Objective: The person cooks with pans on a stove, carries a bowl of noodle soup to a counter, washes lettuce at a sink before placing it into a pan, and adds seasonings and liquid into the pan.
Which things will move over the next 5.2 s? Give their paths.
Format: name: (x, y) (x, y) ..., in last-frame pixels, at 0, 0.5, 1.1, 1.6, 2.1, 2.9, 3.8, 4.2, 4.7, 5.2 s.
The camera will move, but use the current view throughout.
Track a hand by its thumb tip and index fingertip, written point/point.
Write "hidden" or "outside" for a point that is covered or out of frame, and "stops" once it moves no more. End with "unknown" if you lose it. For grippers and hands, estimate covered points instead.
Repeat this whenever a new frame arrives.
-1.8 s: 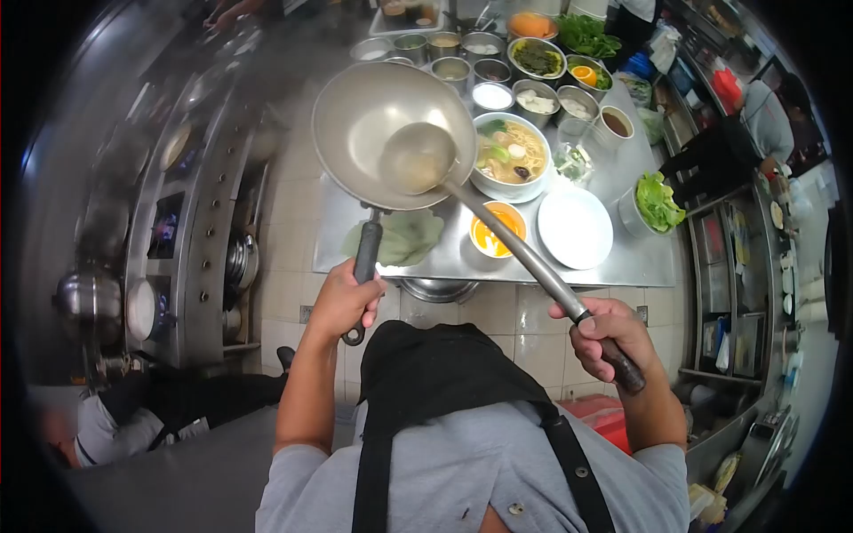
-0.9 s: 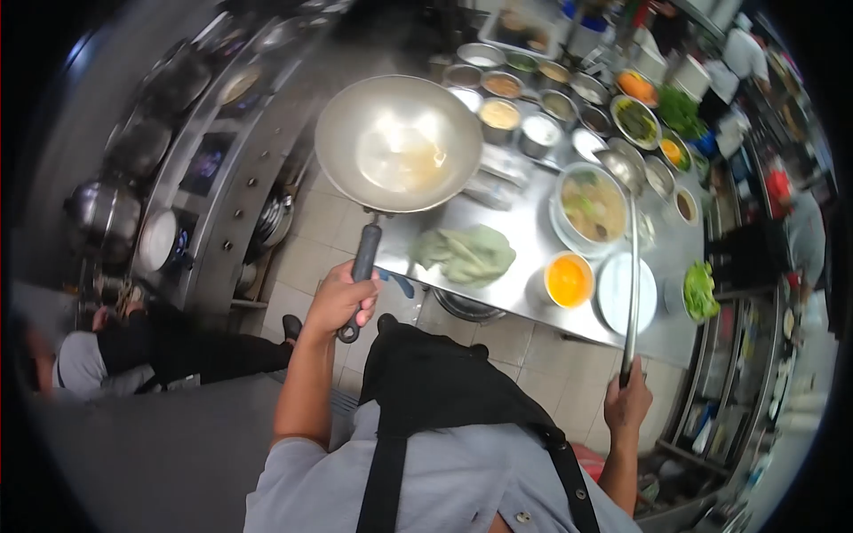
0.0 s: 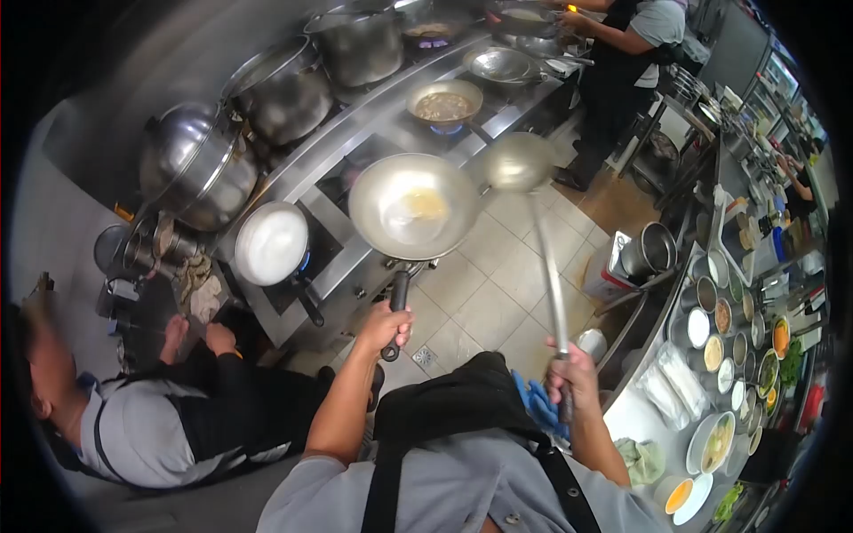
large steel wok pan with black handle: (413, 207) (358, 152) (362, 150) (325, 136) (187, 152) (117, 297) (126, 313) (143, 251) (299, 134) (373, 140)
long steel ladle: (520, 163) (425, 67) (361, 88) (384, 46) (340, 28) (190, 104) (226, 96) (288, 54) (397, 34) (370, 108)
left hand: (413, 314)/(407, 310) (385, 222)/(380, 223) (397, 199)/(395, 201) (377, 177)/(374, 181) (228, 175)/(229, 181) (133, 294)/(132, 296) (153, 313)/(156, 312) (157, 260)/(155, 260) (342, 196)/(345, 197) (413, 198)/(410, 197)
right hand: (557, 361)/(548, 339) (505, 162)/(491, 155) (455, 133)/(442, 136) (481, 108)/(471, 110) (466, 83)/(452, 85) (257, 115)/(276, 123) (301, 131)/(308, 131) (421, 98)/(407, 104) (510, 105)/(491, 102) (434, 164)/(425, 168)

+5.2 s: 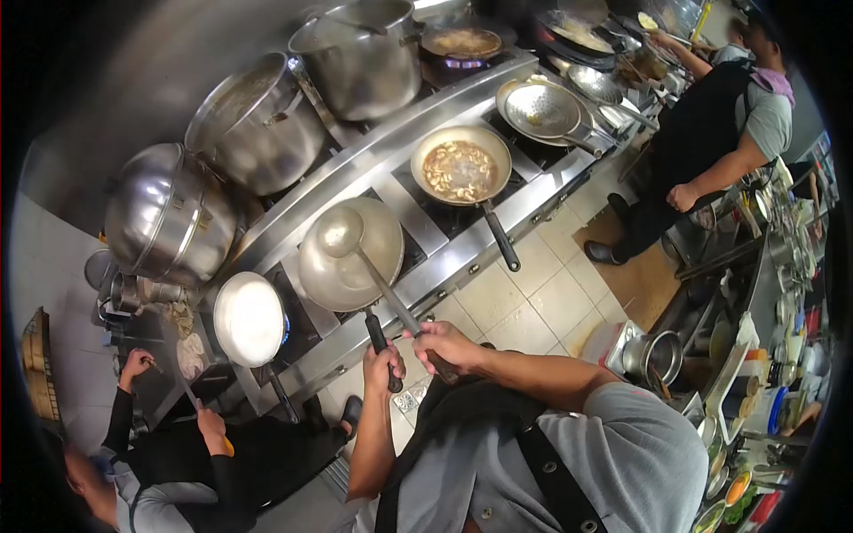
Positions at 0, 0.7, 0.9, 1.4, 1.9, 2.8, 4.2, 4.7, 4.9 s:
large steel wok pan with black handle: (350, 255) (292, 264) (288, 272) (292, 280) (279, 259) (256, 265) (464, 165) (473, 157) (472, 157)
long steel ladle: (340, 232) (270, 253) (267, 264) (277, 269) (267, 241) (253, 234) (445, 162) stops
frying pan of mushrooms in brown sauce: (460, 165) (458, 159) (457, 160) (460, 163) (444, 180) (348, 247) stops
left hand: (391, 348)/(389, 341) (353, 369)/(350, 362) (349, 377)/(346, 371) (357, 377)/(354, 373) (341, 366)/(337, 360) (317, 374)/(312, 367) (491, 241)/(489, 240) (502, 241)/(496, 239) (502, 249)/(497, 248)
right hand: (415, 340)/(405, 333) (479, 250)/(501, 244) (474, 248)/(482, 257) (476, 244)/(485, 249) (470, 265)/(479, 266) (388, 332)/(400, 333) (526, 271)/(520, 279) (477, 263)/(470, 264) (477, 265)/(470, 264)

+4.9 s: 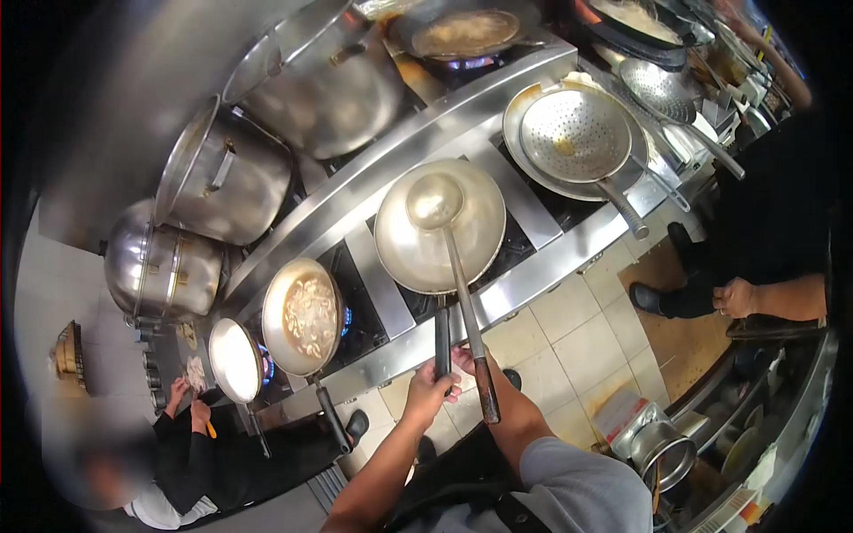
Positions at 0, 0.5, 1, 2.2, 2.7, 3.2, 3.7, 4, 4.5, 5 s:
long steel ladle: (435, 201) (434, 190) (434, 190) (434, 190) (434, 190) (434, 190) (434, 190) (434, 190) (434, 190) (414, 221)
left hand: (455, 371)/(452, 365) (457, 372)/(455, 362) (457, 365)/(455, 359) (433, 371)/(421, 362) (433, 365)/(424, 357) (434, 365)/(429, 359) (435, 368)/(430, 361) (435, 367)/(430, 360) (434, 365)/(430, 360) (472, 387)/(475, 386)
right hand: (470, 332)/(460, 331) (464, 335)/(456, 335) (578, 299)/(576, 298) (596, 252)/(597, 246) (594, 253)/(600, 246) (598, 249)/(598, 245) (595, 251)/(598, 246) (595, 251)/(600, 247) (546, 307)/(539, 312) (466, 358)/(459, 361)

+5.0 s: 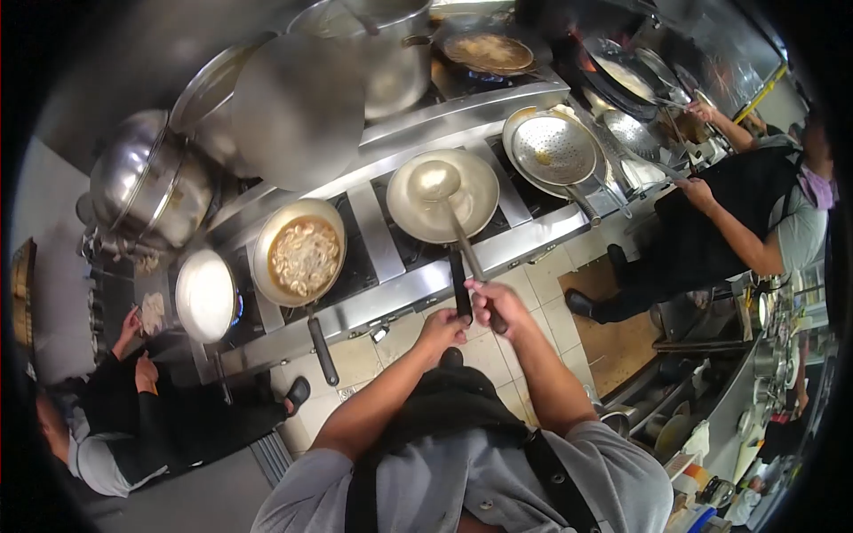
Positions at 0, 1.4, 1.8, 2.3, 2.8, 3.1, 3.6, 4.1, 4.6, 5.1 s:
long steel ladle: (435, 181) (243, 46) (248, 52) hidden hidden hidden hidden hidden hidden hidden
left hand: (466, 315)/(467, 317) (218, 382)/(211, 382) (224, 375)/(224, 382) (224, 380)/(224, 386) (223, 392)/(244, 395) (284, 415)/(292, 417) (322, 461)/(322, 460) outside outside outside
right hand: (479, 278)/(468, 283) (216, 95)/(227, 79) (199, 119)/(211, 97) (319, 330)/(327, 302) outside outside outside outside outside outside

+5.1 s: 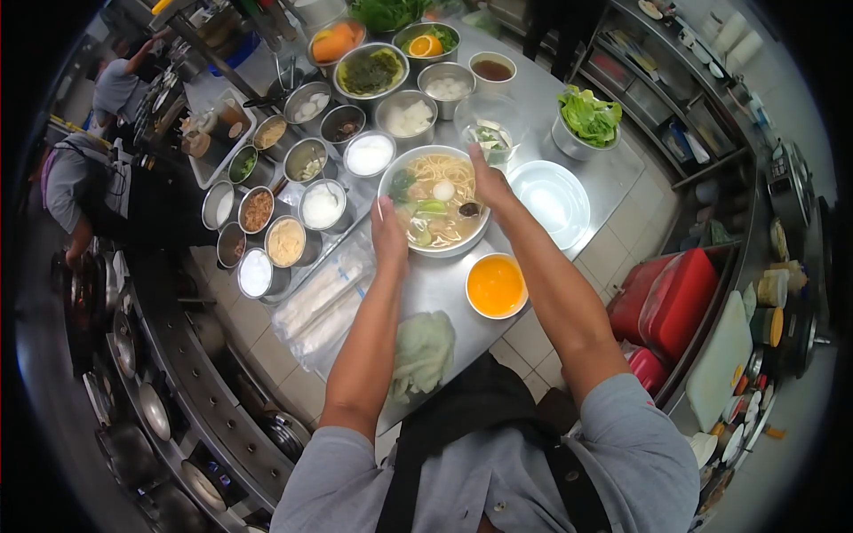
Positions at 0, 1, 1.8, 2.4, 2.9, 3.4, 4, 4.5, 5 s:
white bowl of noodle soup with underplate: (433, 199) (603, 181) (720, 127) (709, 68) (693, 43) (685, 33) stops
left hand: (381, 195)/(387, 190) (564, 135)/(547, 138) (706, 98)/(694, 100) (696, 51)/(689, 54) (679, 31)/(673, 33) (672, 19)/(665, 23) (668, 77)/(663, 85) (659, 157)/(652, 160) (649, 173)/(639, 177)
right hand: (474, 143)/(475, 169) (656, 140)/(620, 158) (737, 124)/(717, 133) (721, 71)/(709, 78) (699, 42)/(689, 48) (690, 34)/(681, 38) (692, 43)/(688, 46) (619, 86)/(613, 89) (582, 94)/(575, 88)

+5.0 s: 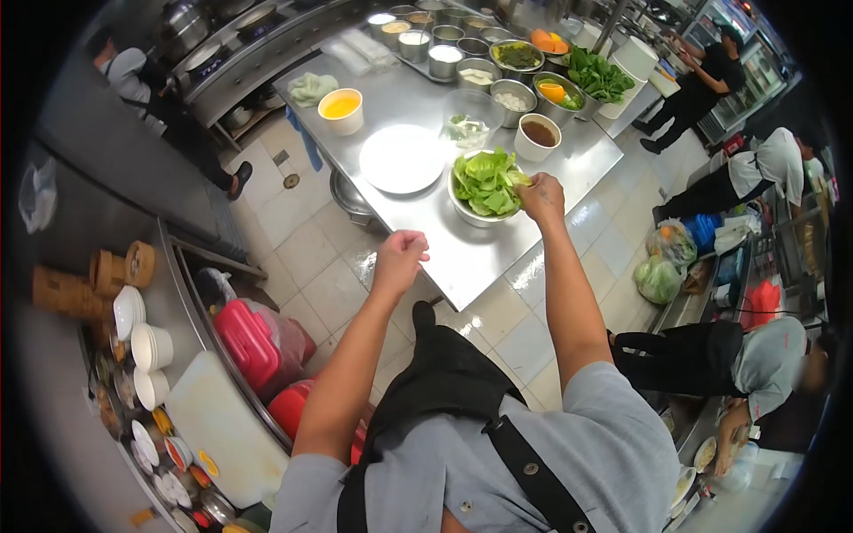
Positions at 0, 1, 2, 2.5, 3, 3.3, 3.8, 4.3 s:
white bowl of green lettuce: (486, 187) (490, 140) (235, 102) (242, 57) (223, 43) (215, 32) (219, 22) (221, 27)
left hand: (423, 235)/(422, 234) (452, 129)/(448, 125) (220, 109)/(219, 109) (231, 67)/(231, 68) (215, 50)/(215, 51) (206, 38)/(207, 39) (211, 32)/(211, 33) (210, 31)/(207, 32)
right hand: (520, 184)/(530, 186) (511, 156)/(529, 159) (237, 87)/(234, 78) (234, 52)/(234, 40) (216, 47)/(215, 37) (217, 30)/(215, 24) (215, 13)/(215, 10) (227, 2)/(227, 2)

